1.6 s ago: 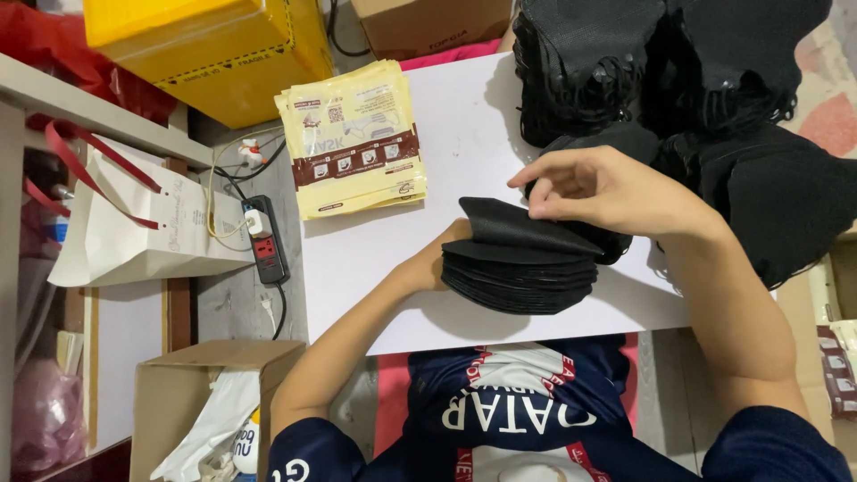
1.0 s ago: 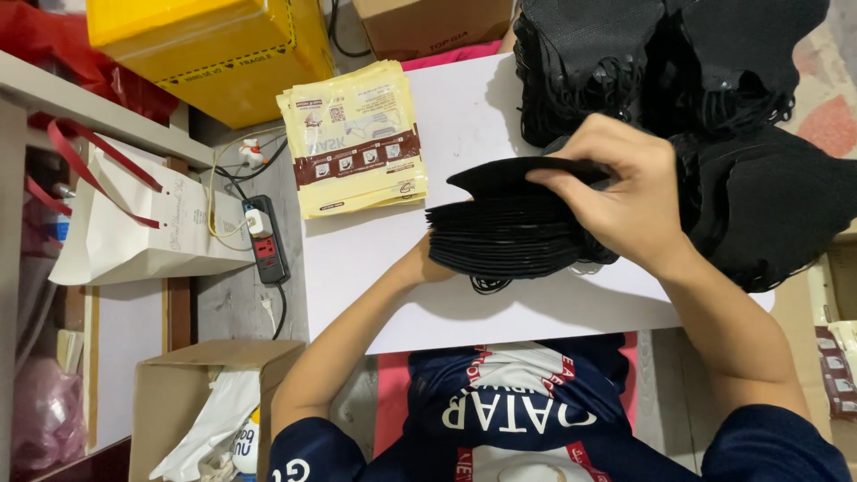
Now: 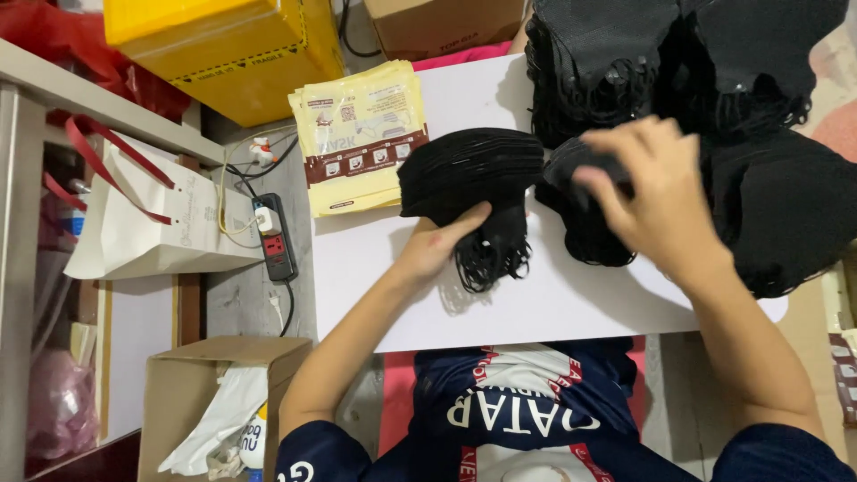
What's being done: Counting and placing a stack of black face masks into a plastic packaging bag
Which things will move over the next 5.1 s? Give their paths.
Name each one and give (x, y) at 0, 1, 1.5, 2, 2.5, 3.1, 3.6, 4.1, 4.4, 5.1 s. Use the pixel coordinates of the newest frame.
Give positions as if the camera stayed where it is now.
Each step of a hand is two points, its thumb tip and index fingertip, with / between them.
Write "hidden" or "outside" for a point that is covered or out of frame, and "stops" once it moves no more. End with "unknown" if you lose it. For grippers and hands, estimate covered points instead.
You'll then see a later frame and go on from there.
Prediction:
stack of black face masks: (474, 185) (485, 250) (479, 246) (484, 245) (495, 265) (505, 252) (511, 257) (505, 271) (473, 293) (482, 269)
yellow plastic mask bag: (363, 141) (363, 141) (363, 141) (363, 141) (363, 141) (363, 141) (367, 135) (366, 137) (357, 141) (429, 140)
left hand: (479, 219)/(487, 207) (491, 258)/(484, 233) (484, 252)/(476, 230) (478, 249)/(478, 232) (489, 266)/(478, 242) (487, 229)/(486, 227) (383, 193)/(384, 169) (363, 192)/(367, 173) (389, 200)/(407, 194) (457, 223)/(475, 227)
right hand: (580, 173)/(586, 140) (501, 262)/(489, 213) (496, 257)/(484, 201) (493, 261)/(485, 208) (488, 296)/(485, 254) (495, 268)/(498, 244) (507, 274)/(511, 256) (502, 283)/(494, 266) (474, 303)/(456, 268) (480, 276)/(463, 220)

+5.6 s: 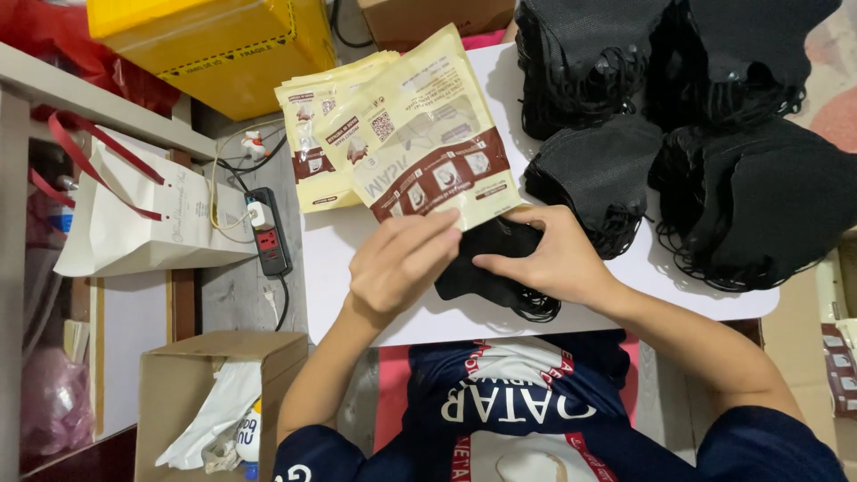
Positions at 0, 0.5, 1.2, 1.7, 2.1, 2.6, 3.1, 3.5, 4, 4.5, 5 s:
stack of black face masks: (487, 268) (503, 265) (513, 254) (467, 234) (468, 238) (417, 203) (476, 231) (479, 225) (486, 226) hidden hidden
yellow plastic mask bag: (423, 141) (442, 168) (465, 194) (443, 190) (465, 220) (433, 204) (452, 225) (465, 231) (464, 230) (477, 228) (483, 233)
left hand: (460, 236)/(467, 232) (430, 254)/(356, 263) (495, 264)/(480, 240) (463, 237)/(439, 198) (505, 277)/(487, 227) (432, 230)/(446, 201) (444, 249)/(497, 210) (571, 333)/(570, 315) (503, 242)/(513, 230) (509, 261)/(503, 251) (502, 263)/(505, 235)
right hand: (472, 258)/(468, 226) (488, 254)/(494, 218) (503, 241)/(509, 220) (494, 241)/(474, 228) (477, 232)/(444, 219) (553, 265)/(515, 257) (520, 254)/(520, 254) (546, 212)/(528, 209) (544, 218)/(519, 208) (536, 235)/(524, 231) (536, 230)/(525, 231)

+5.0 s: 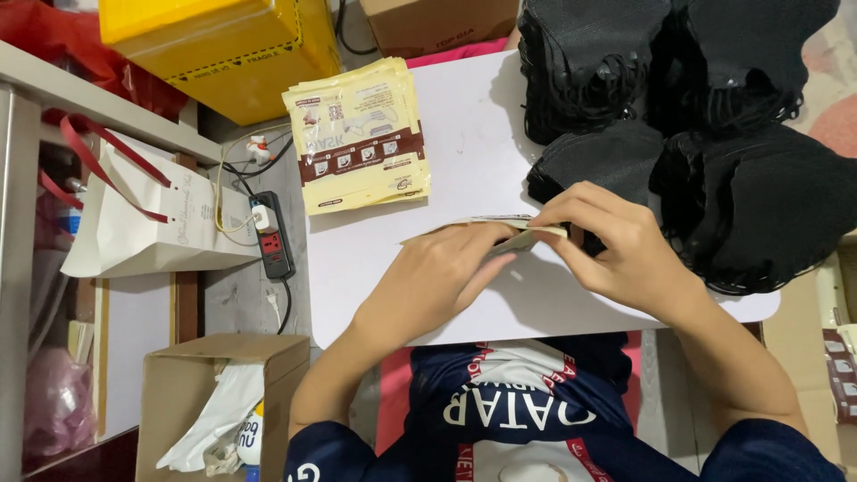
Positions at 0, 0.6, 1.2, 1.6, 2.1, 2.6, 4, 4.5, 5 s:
yellow plastic mask bag: (489, 230) (495, 230) (491, 251) (505, 260) (516, 273) (532, 278) hidden hidden hidden
left hand: (507, 260)/(510, 233) (486, 249)/(509, 234) (454, 241)/(424, 215) (468, 252)/(466, 259) (510, 268)/(505, 269) (513, 282)/(515, 271) (444, 234)/(454, 215) (450, 237)/(458, 217) (481, 216)/(489, 204)
right hand: (540, 229)/(530, 229) (534, 223)/(532, 234) (552, 229)/(546, 233) (529, 275)/(529, 230) (530, 269)/(526, 262) (556, 277)/(544, 271) unknown

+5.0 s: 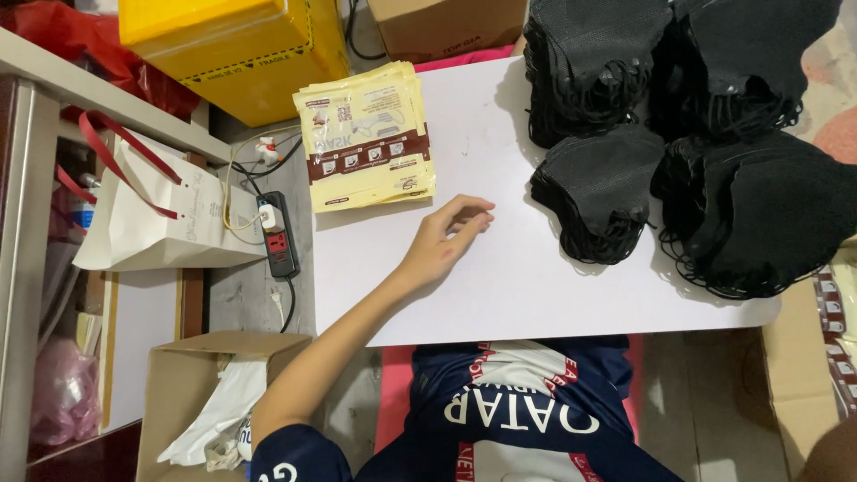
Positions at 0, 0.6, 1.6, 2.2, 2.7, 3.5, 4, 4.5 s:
small pile of black face masks: (597, 190) (584, 196) (523, 212) (530, 219) stops
thin bunch of black face masks: hidden hidden (527, 193) (498, 190) (437, 174) (428, 166) (430, 167) (428, 151)
left hand: (484, 215)/(492, 204) (496, 185)/(507, 181) (500, 191)/(487, 159) (461, 178)/(457, 176) (426, 161)/(437, 114) (409, 157)/(419, 109) (420, 176)/(434, 123) (421, 155)/(429, 129)
right hand: (786, 190)/(781, 187) (571, 173)/(626, 122) (543, 179)/(556, 173) (522, 169)/(530, 164) (504, 169)/(516, 168) (525, 177)/(525, 156) (541, 185)/(540, 154) (546, 170)/(539, 153)

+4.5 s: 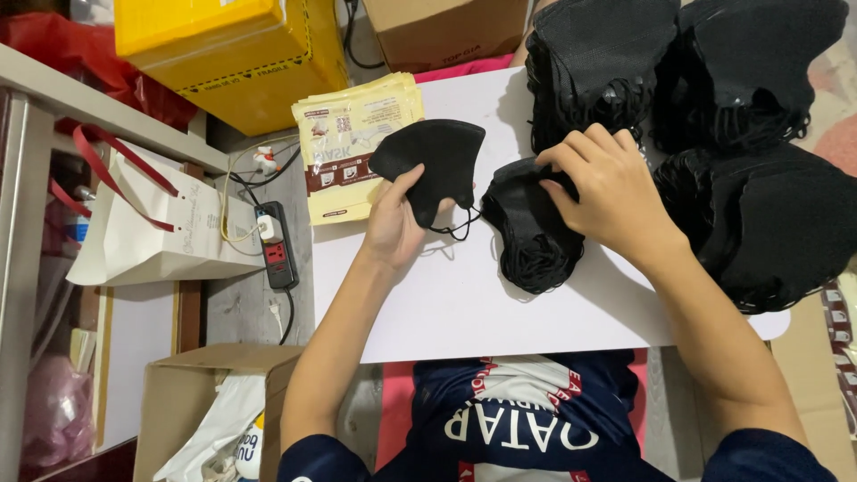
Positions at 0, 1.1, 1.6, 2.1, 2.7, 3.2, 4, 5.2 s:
thin bunch of black face masks: (431, 163) (441, 167) (438, 183) (445, 184) (444, 185) (451, 182) (434, 171) (434, 171)
left hand: (424, 168)/(432, 141) (410, 155)/(419, 119) (394, 161)/(423, 122) (411, 165)/(425, 129) (413, 165)/(425, 131) (431, 169)/(435, 129) (410, 160)/(412, 120) (410, 162)/(412, 122)
right hand: (551, 183)/(545, 166) (501, 193)/(486, 190) (470, 160)/(479, 156) (474, 159)/(495, 138) (499, 162)/(504, 157) (531, 164)/(534, 161) (559, 196)/(553, 157) (559, 175)/(559, 172)

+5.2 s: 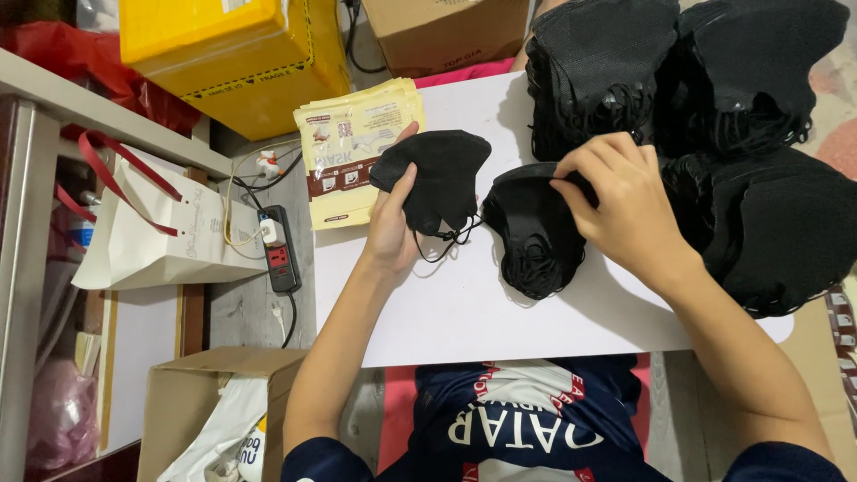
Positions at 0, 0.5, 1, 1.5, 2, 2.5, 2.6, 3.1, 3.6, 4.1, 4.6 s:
thin bunch of black face masks: (434, 175) (434, 176) (436, 165) (435, 191) (441, 195) (441, 192) (443, 194) (452, 198) (457, 198) (465, 196) (466, 196)
left hand: (410, 166)/(412, 127) (415, 165)/(414, 127) (417, 169)/(420, 131) (376, 164)/(430, 136) (410, 172)/(429, 145) (408, 166)/(427, 143) (411, 167)/(429, 143) (429, 174)/(447, 146) (433, 177)/(451, 144) (447, 188)/(454, 138) (445, 188)/(457, 144)
right hand: (560, 179)/(559, 176) (570, 180)/(561, 176) (477, 190)/(480, 182) (466, 157)/(491, 160) (463, 164)/(492, 151) (486, 174)/(499, 181) (490, 173)/(501, 182) (499, 175)/(508, 191) (504, 177)/(510, 186) (514, 171)/(520, 183) (513, 172)/(520, 186)

